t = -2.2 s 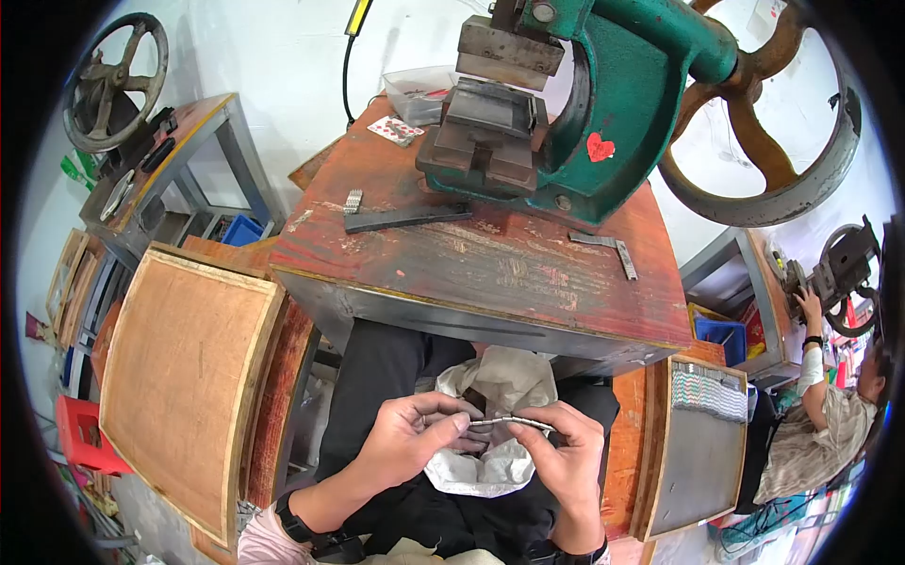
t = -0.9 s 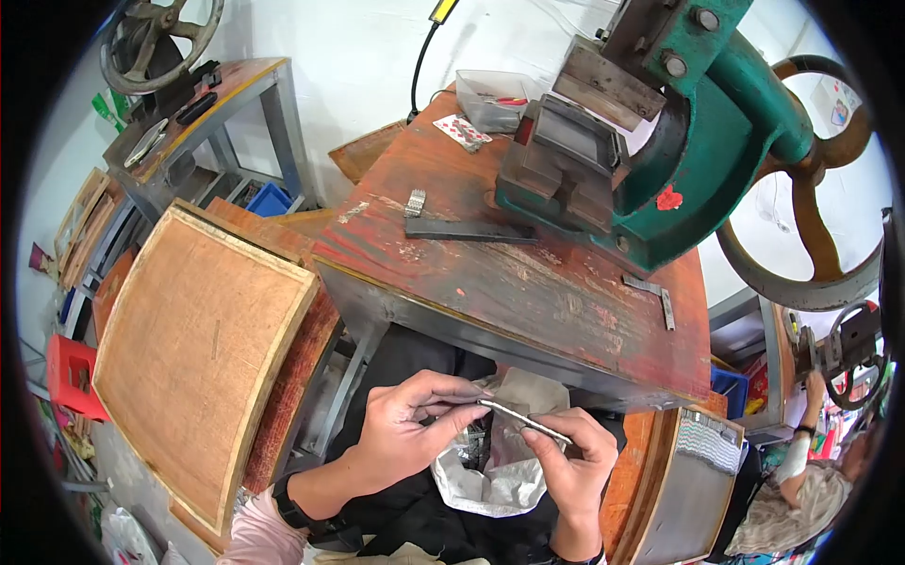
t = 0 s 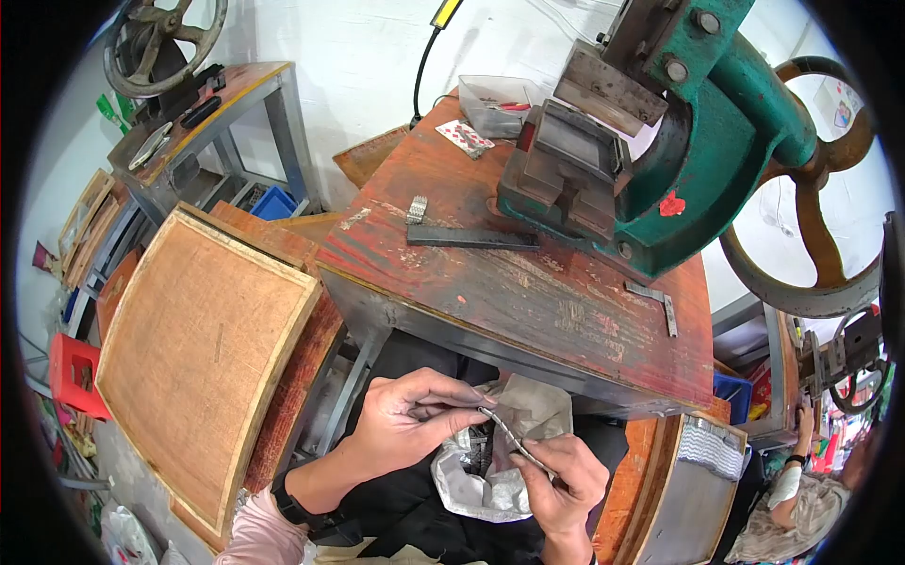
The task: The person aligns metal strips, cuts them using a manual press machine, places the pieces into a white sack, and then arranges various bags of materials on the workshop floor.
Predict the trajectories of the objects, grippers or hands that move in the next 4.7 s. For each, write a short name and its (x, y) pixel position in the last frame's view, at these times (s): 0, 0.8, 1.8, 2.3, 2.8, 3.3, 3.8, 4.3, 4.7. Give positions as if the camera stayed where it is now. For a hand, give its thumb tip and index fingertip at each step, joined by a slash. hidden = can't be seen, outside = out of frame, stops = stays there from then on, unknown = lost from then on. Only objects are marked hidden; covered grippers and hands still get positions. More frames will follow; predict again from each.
silver metal link strip: (512, 438) (534, 415) (565, 325) (557, 268) (564, 263) (567, 250) (583, 258) (608, 249) (608, 249)
dark-handled hand tool with metal cap: hidden hidden hidden hidden hidden hidden hidden (510, 130) (611, 364)
left hand: (474, 412)/(474, 391) (482, 398)/(492, 384) (515, 337)/(511, 326) (513, 299)/(507, 291) (497, 90)/(500, 88) (486, 116)/(490, 103) (492, 91)/(475, 80) (471, 169)/(463, 153) (527, 307)/(528, 282)
right hand: (513, 453)/(527, 440) (525, 428)/(532, 416) (569, 372)/(571, 363) (568, 316)/(574, 310) (576, 313)/(591, 300) (576, 307)/(585, 297) (586, 306)/(597, 297) (559, 323)/(572, 287) (608, 361)/(612, 346)

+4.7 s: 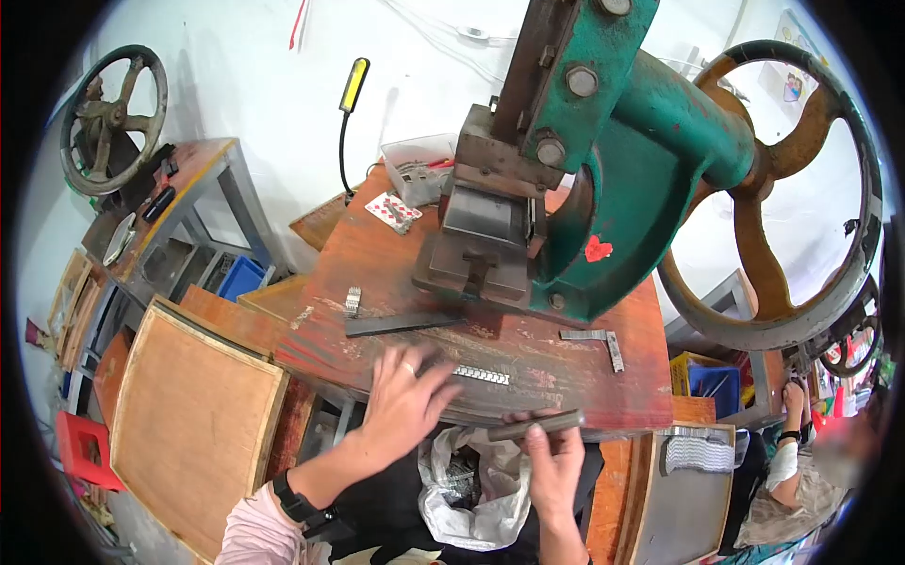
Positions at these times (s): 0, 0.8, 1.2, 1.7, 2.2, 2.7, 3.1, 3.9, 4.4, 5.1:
silver metal link strip: (481, 374) hidden hidden (383, 370) (384, 377) hidden hidden hidden hidden hidden
dark-handled hand tool with metal cap: (534, 425) (468, 370) (452, 375) (470, 376) (467, 373) (538, 419) (510, 422) hidden hidden hidden
empty wooden tray: (191, 424) (191, 424) (191, 424) (191, 424) (191, 424) (191, 424) (191, 424) (191, 424) (195, 423) (137, 385)
left hand: (451, 385)/(448, 364) (432, 385)/(410, 337) (432, 386)/(405, 333) (432, 387)/(405, 335) (433, 387)/(408, 333) (473, 481)/(483, 466) (482, 452)/(481, 425) (410, 154)/(388, 161) (145, 451)/(120, 448) (87, 456)/(81, 436)
right hand: (530, 424)/(536, 408) (449, 374)/(460, 355) (441, 380)/(448, 360) (445, 376)/(451, 360) (450, 377)/(460, 360) (526, 419)/(534, 406) (492, 432)/(499, 414) (553, 369)/(560, 363) (549, 375)/(554, 370) (546, 378)/(552, 373)

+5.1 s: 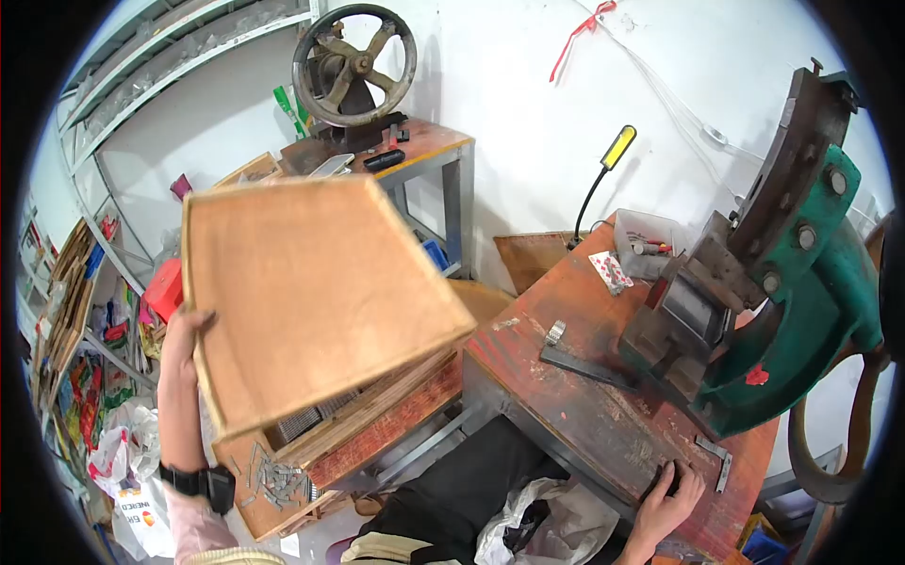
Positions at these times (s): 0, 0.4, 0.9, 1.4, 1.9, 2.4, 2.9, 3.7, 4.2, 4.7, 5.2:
empty wooden tray: (311, 292) (426, 249) (476, 292) hidden hidden hidden hidden hidden (462, 294) stops
left hand: (208, 310)/(213, 292) (381, 222)/(382, 218) (445, 261)/(430, 249) (488, 371)/(491, 363) (584, 392)/(587, 368) (607, 444)/(610, 422) (580, 387)/(592, 372) (581, 413)/(594, 403) (579, 426)/(584, 415) (578, 428)/(577, 421) (582, 424)/(588, 417)
right hand: (673, 466)/(678, 465) (675, 464)/(678, 464) (673, 460)/(677, 459) (655, 515)/(673, 513) outside outside outside outside (564, 558)/(570, 556) (547, 555)/(569, 554) (552, 558)/(559, 558)

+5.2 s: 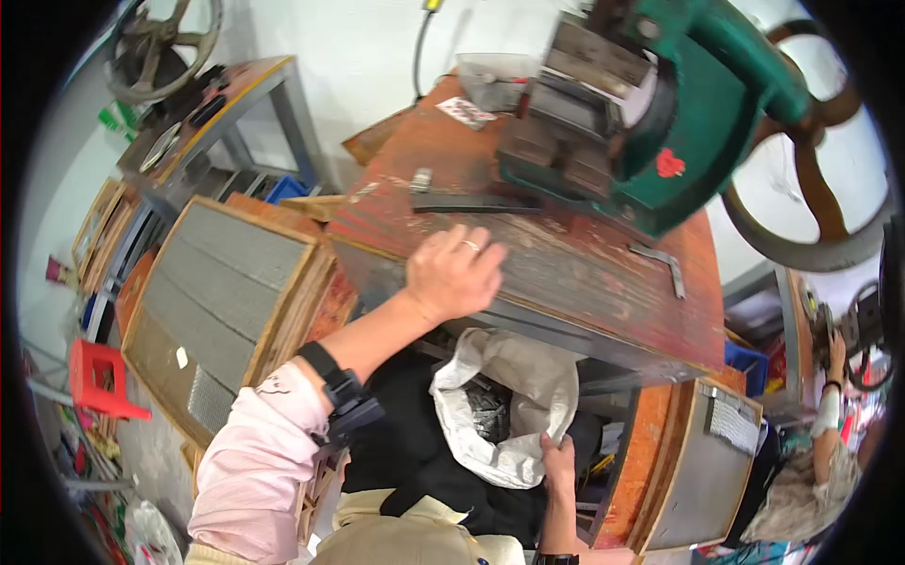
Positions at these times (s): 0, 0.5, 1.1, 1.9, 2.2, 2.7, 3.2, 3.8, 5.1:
white woven sack with red print: (505, 407) (505, 404) (496, 420) (462, 420) (469, 478) outside (464, 546) outside hidden
left hand: (493, 262)/(496, 250) (495, 259)/(500, 248) (489, 271)/(483, 246) (396, 406)/(396, 420) (411, 503)/(401, 488) (423, 548)/(415, 535) (444, 525)/(433, 488) (448, 551)/(429, 516) unknown
right hand: (542, 431)/(549, 428) (538, 430)/(539, 431) (523, 455)/(526, 456) (484, 449)/(495, 459) (495, 547)/(499, 547) outside outside outside unknown

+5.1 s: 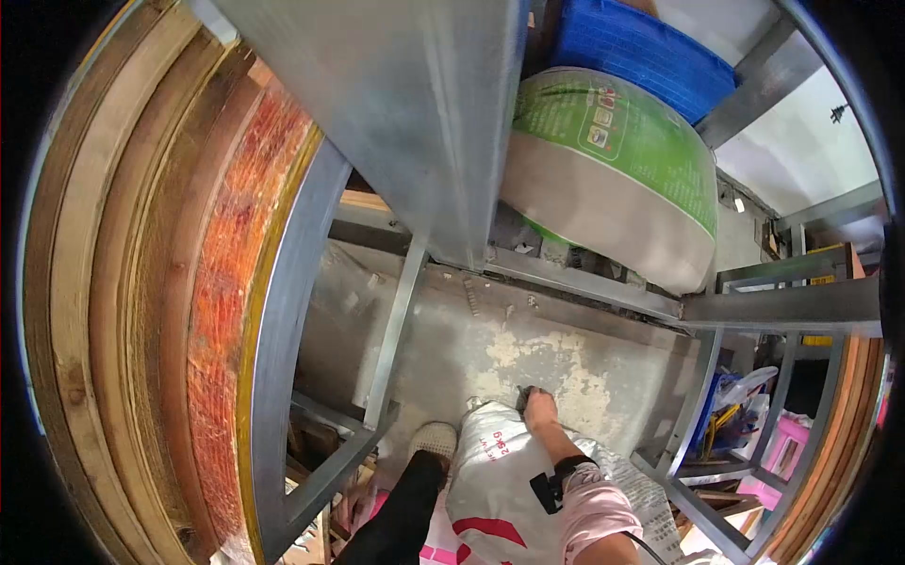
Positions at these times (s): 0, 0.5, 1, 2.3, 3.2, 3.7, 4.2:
white woven sack with red print: hidden hidden (529, 525) outside outside hidden hidden
pink plastic stool with purple seat: (424, 540) (424, 540) (424, 540) (424, 540) outside hidden hidden

